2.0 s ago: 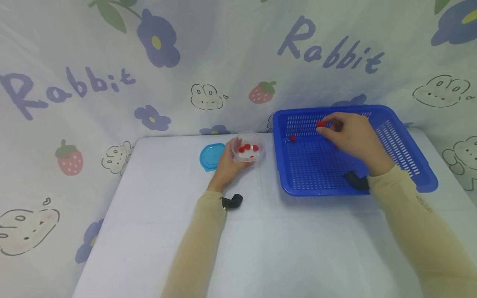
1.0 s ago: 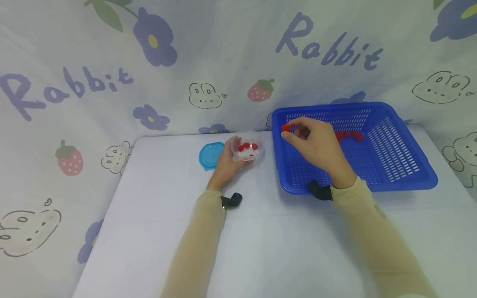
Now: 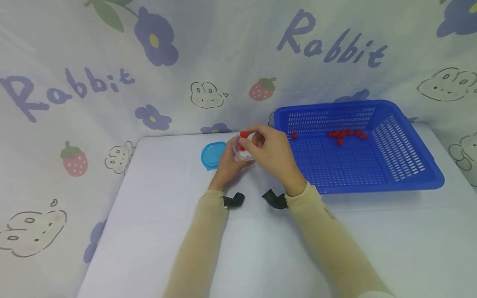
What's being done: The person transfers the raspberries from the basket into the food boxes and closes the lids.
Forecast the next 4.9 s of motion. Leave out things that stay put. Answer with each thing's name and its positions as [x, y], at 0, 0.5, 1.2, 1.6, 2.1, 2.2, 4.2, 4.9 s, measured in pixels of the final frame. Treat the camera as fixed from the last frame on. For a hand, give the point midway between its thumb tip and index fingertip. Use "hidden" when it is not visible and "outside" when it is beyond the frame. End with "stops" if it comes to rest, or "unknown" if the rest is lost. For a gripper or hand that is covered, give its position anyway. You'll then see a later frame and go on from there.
red raspberry: [244, 134] [233, 137] [239, 138] [249, 137] [249, 139] [249, 139] hidden hidden
right hand: [234, 137] [225, 140] [230, 138] [240, 136] [243, 137] [242, 137] [222, 142] [235, 136]

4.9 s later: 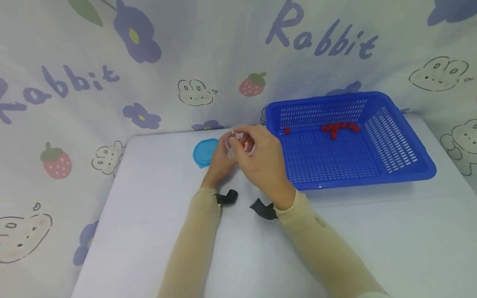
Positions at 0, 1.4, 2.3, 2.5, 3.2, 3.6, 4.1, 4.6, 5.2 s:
right hand: [225, 136] [286, 118] [312, 107] [315, 108] [324, 124] [329, 131] [329, 136] stops

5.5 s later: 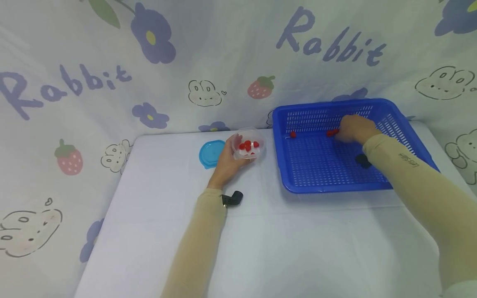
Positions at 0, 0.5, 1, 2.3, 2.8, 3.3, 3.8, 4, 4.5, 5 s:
red raspberry: hidden hidden [329, 123] [293, 121] [282, 123] [273, 124] [265, 127] [262, 129] [258, 131] [256, 133]
right hand: [334, 138] [328, 130] [319, 128] [284, 124] [273, 125] [264, 127] [256, 131] [254, 132] [250, 134] [248, 135]

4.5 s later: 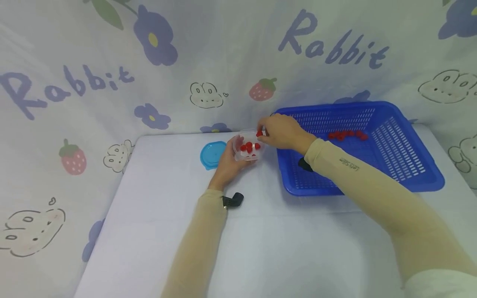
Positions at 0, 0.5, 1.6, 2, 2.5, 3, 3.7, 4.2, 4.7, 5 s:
red raspberry: [259, 133] [257, 135] [258, 154] stops
right hand: [251, 136] [250, 137] [252, 136] [259, 134] [272, 131] [280, 131] [284, 135] [288, 136] stops

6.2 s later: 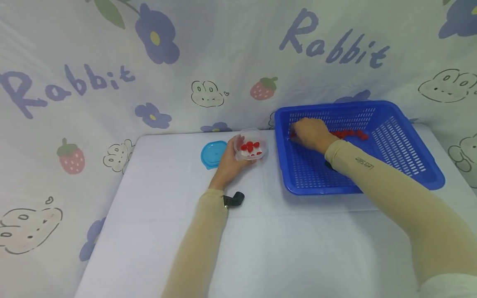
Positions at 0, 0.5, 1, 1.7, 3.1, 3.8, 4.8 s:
red raspberry: [294, 133] [292, 130] [290, 123] [282, 122] [258, 135] [257, 149] [257, 149]
right hand: [285, 137] [284, 134] [282, 125] [273, 125] [251, 137] [250, 139] [256, 131]

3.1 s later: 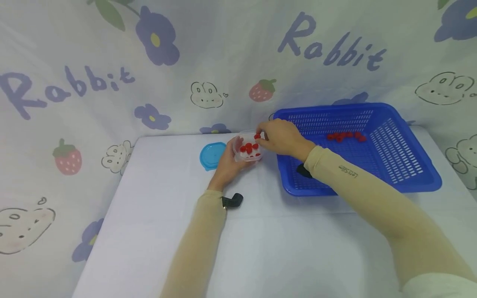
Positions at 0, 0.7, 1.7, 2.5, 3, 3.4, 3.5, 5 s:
red raspberry: [257, 137] [255, 151] stops
right hand: [249, 138] [248, 140] [254, 132] [279, 130] [299, 126] [318, 121] [320, 121] [324, 137]

